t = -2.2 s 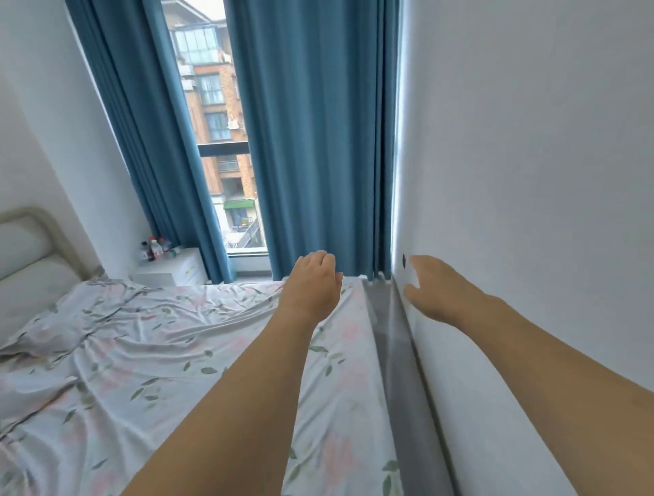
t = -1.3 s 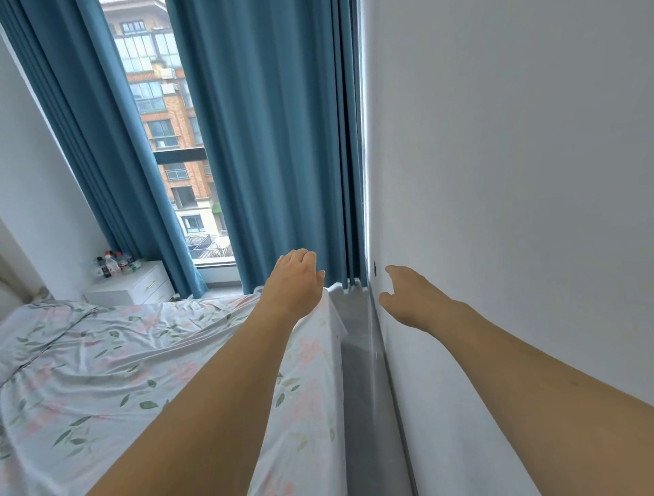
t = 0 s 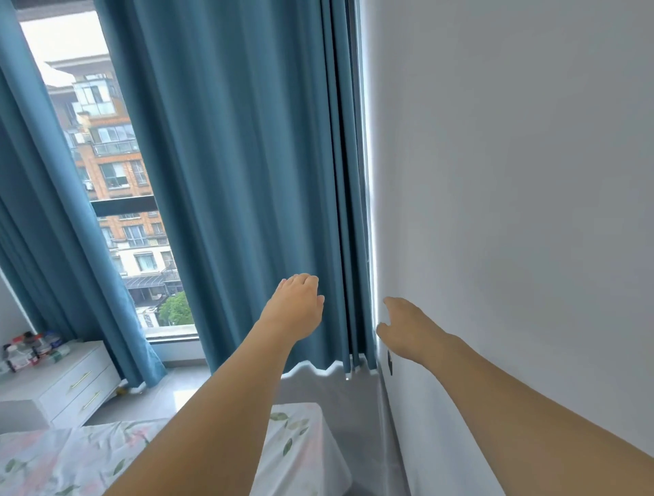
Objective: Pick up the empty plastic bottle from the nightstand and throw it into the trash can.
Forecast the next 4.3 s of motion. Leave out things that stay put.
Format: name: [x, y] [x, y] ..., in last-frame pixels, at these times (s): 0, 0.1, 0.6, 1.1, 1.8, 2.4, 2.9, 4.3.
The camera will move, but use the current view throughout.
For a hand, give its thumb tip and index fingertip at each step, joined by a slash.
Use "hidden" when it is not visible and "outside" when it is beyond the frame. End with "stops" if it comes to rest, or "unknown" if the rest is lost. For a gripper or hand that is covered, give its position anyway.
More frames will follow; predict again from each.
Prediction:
left hand: [319, 291]/[314, 284] [321, 275]/[315, 269] [317, 246]/[313, 243] [309, 230]/[306, 228] [296, 219]/[292, 217] [238, 229]/[233, 230] [143, 257]/[132, 259] outside
right hand: [390, 323]/[390, 309] [385, 304]/[386, 293] [366, 266]/[368, 260] [347, 237]/[350, 234] [321, 225]/[320, 221] [262, 229]/[257, 226] [170, 244]/[163, 244] [25, 299]/[19, 302]

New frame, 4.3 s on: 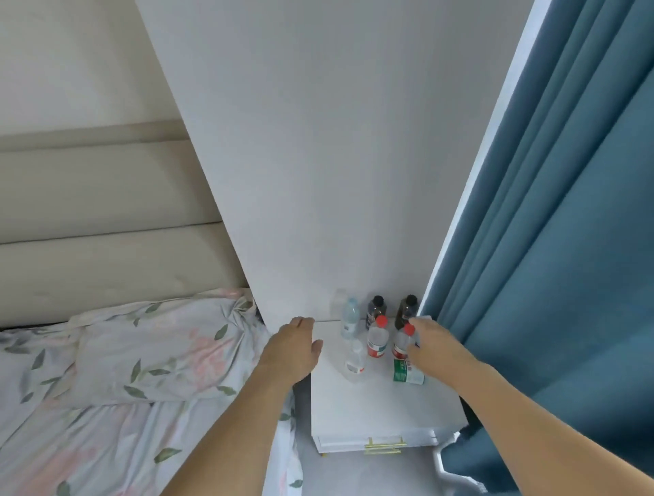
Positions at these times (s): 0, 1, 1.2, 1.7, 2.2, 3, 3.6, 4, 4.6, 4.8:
clear bottle with white cap: [355, 362] [354, 339] [336, 330] [212, 393] hidden hidden hidden hidden hidden hidden
red-capped bottle with red and white label: [377, 337] [375, 328] [377, 312] [273, 346] outside hidden hidden hidden hidden hidden
left hand: [318, 338]/[311, 318] [354, 321]/[347, 317] [336, 306]/[328, 303] [191, 361]/[180, 365] unknown
right hand: [413, 345]/[406, 328] [370, 311]/[376, 302] [369, 288]/[375, 283] [255, 316]/[261, 309] outside unknown

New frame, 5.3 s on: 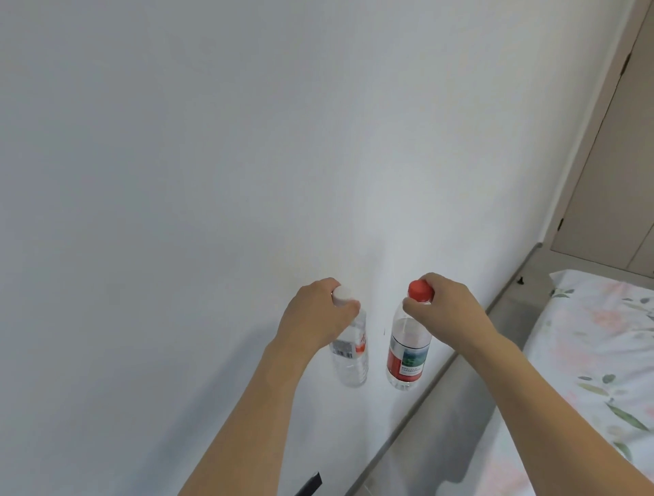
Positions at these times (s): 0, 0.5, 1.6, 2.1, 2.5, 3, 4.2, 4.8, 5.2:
clear bottle with white cap: [349, 343] [402, 281] [544, 190] [566, 167] [601, 152] [611, 150] outside outside outside
red-capped bottle with red and white label: [410, 341] [449, 288] [587, 208] [608, 178] [640, 160] [647, 159] outside outside outside
left hand: [352, 301]/[342, 306] [411, 249]/[402, 253] [561, 170]/[554, 171] [581, 149]/[576, 151] [614, 135]/[609, 138] [623, 136]/[619, 137] outside outside outside
right hand: [410, 299]/[418, 300] [454, 248]/[461, 250] [599, 178]/[607, 180] [615, 151]/[623, 152] [653, 135]/outside outside outside outside outside

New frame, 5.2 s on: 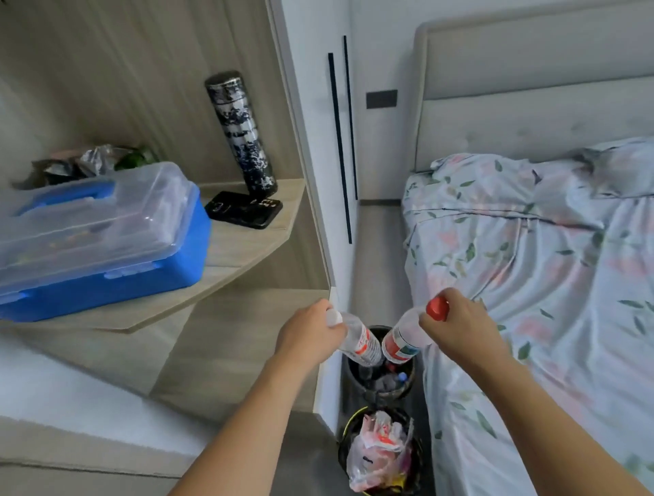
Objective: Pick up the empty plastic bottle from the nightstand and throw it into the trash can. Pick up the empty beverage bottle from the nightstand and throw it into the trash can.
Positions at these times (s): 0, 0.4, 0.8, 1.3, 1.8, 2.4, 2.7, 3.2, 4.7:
clear bottle with white cap: [357, 341] [374, 349] [373, 363] [371, 376] [367, 383] [367, 383] [367, 383] [367, 383] hidden
red-capped bottle with red and white label: [410, 333] [393, 348] [384, 361] [378, 368] [380, 376] [380, 376] [380, 376] [380, 376] hidden
left hand: [344, 324]/[333, 322] [372, 336]/[368, 331] [371, 357]/[369, 354] [366, 374]/[365, 369] [367, 382]/[367, 375] [366, 388]/[362, 391] [392, 323]/[387, 326] [474, 228]/[465, 223] unknown
right hand: [428, 314]/[438, 312] [399, 342]/[403, 334] [386, 356]/[389, 352] [381, 363]/[382, 356] [386, 374]/[387, 366] [395, 385]/[394, 381] [420, 331]/[419, 323] [591, 264]/[594, 229] unknown

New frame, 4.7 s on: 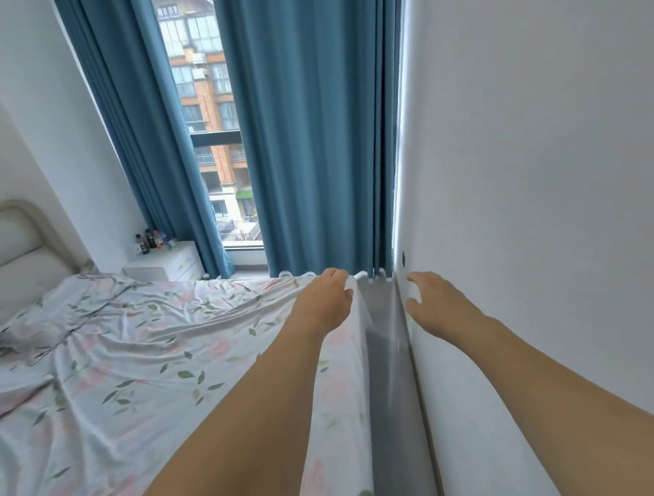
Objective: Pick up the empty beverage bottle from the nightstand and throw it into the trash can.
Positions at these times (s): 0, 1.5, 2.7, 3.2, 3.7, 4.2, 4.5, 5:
left hand: [348, 286]/[346, 275] [373, 171]/[371, 169] [361, 141]/[360, 140] [356, 132]/[355, 132] [349, 131]/[347, 130] [317, 135]/[314, 133] [288, 135]/[285, 134] [244, 151]/[239, 152]
right hand: [413, 297]/[408, 277] [404, 171]/[403, 169] [387, 143]/[388, 142] [377, 134]/[376, 130] [366, 132]/[365, 128] [334, 126]/[330, 125] [303, 125]/[298, 121] [259, 143]/[252, 140]

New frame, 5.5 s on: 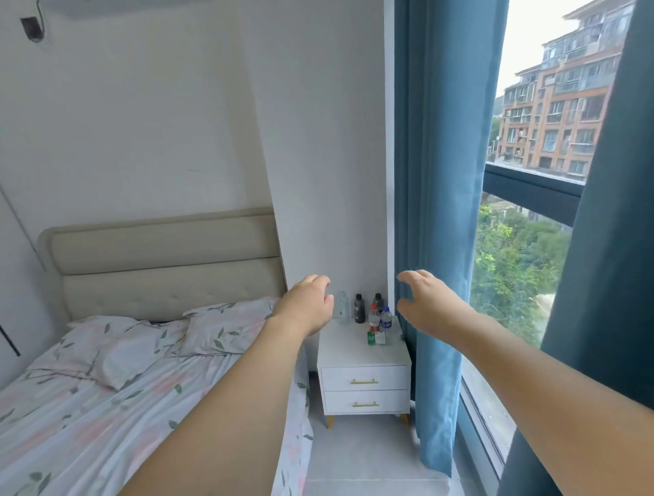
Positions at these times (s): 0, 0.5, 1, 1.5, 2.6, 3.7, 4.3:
pale blue clear bottle: [342, 308] [342, 308] [342, 308] [342, 308] [337, 294] [129, 412] hidden
green-capped bottle with green label: [379, 337] [379, 337] [379, 337] [379, 337] [363, 306] [202, 365] outside
left hand: [328, 290]/[327, 279] [321, 262]/[320, 258] [342, 254]/[339, 254] [349, 289]/[341, 287] [343, 281]/[340, 281] [152, 372]/[130, 385] unknown
right hand: [407, 296]/[400, 274] [376, 265]/[376, 262] [376, 263]/[378, 263] [394, 320]/[396, 323] [369, 300]/[373, 300] [188, 343]/[189, 338] outside

